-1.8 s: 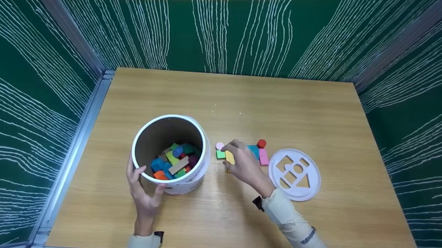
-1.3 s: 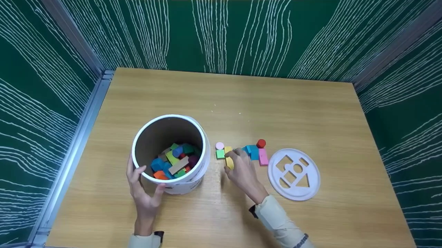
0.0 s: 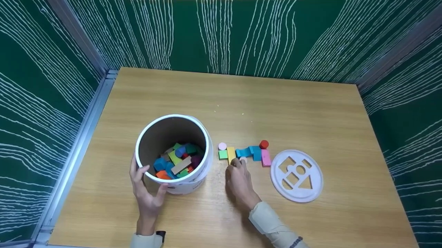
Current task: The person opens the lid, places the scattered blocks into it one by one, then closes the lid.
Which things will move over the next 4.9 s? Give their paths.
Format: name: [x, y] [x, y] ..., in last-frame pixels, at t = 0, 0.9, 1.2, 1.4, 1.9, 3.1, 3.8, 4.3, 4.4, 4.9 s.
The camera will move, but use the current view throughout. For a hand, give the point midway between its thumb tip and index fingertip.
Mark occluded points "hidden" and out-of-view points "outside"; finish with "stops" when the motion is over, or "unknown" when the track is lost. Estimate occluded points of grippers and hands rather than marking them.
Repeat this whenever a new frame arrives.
long yellow rectangular block: [231, 156] [233, 162] [234, 162] [235, 164] [237, 169] [233, 140] [220, 135] [202, 140] [200, 140] [193, 144]
right hand: [237, 168] [240, 174] [242, 175] [244, 177] [249, 177] [246, 148] [235, 143] [218, 147] [216, 148] [207, 150]

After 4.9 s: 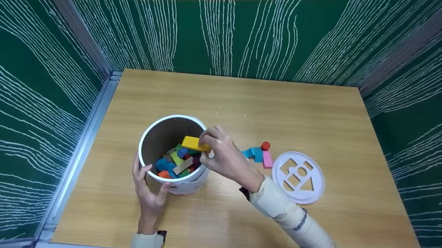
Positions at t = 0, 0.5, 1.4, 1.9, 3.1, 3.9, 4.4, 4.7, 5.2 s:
long yellow rectangular block: [195, 144] [196, 147] [186, 158] stops
right hand: [209, 150] [200, 149] [193, 150] [210, 147] [243, 151] [251, 157] [250, 158] [251, 161] [249, 165]

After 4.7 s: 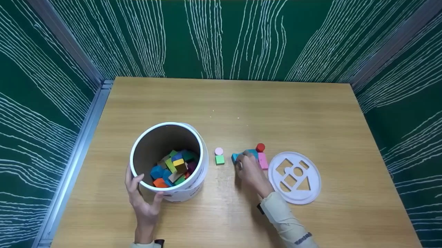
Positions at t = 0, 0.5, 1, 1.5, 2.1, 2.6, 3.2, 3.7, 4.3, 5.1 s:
natural wood cylinder block: hidden [240, 168] [241, 169] [238, 169] [238, 159] [232, 150] [222, 145] [209, 146] [195, 152] [188, 160]
right hand: [246, 163] [245, 168] [246, 170] [244, 168] [244, 158] [237, 151] [228, 147] [215, 146] [200, 153] [207, 152]

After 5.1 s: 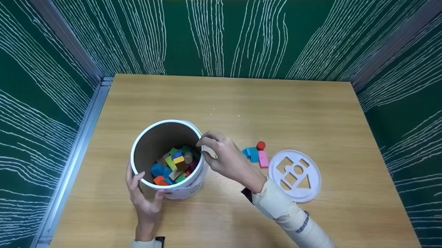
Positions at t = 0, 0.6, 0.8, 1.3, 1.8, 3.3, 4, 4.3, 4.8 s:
light green block: [221, 156] [221, 156] [221, 156] [221, 156] [221, 156] [218, 159] [217, 157] [218, 160] [218, 166]
right hand: [208, 149] [218, 145] [221, 145] [223, 147] [225, 151] [226, 160] [227, 163] stops

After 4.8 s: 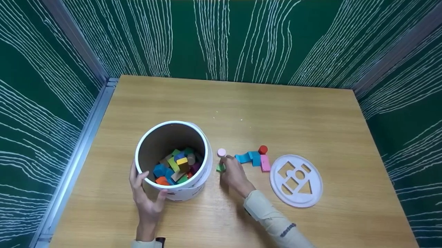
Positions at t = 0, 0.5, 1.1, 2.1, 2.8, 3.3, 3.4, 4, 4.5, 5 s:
light green block: [221, 168] [225, 162] [228, 155] [226, 145] [212, 144] [203, 145] [202, 146] [197, 150] [195, 169] [195, 169]
right hand: [230, 165] [235, 161] [238, 155] [234, 146] [220, 144] [211, 146] [210, 147] [203, 151] [201, 153] [208, 149]

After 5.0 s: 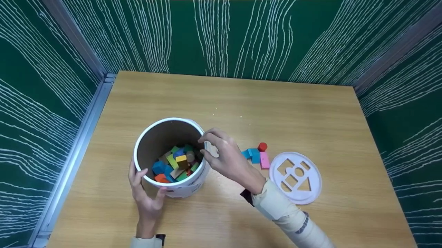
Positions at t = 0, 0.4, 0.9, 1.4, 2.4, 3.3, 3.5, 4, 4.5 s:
pale pink cylinder block: [221, 149] [221, 149] [221, 149] [221, 149] [221, 149] hidden hidden [217, 159] [218, 156]
right hand: [208, 146] [220, 142] [226, 142] [227, 143] [225, 147] [226, 160] [226, 161] [227, 161] [226, 155]

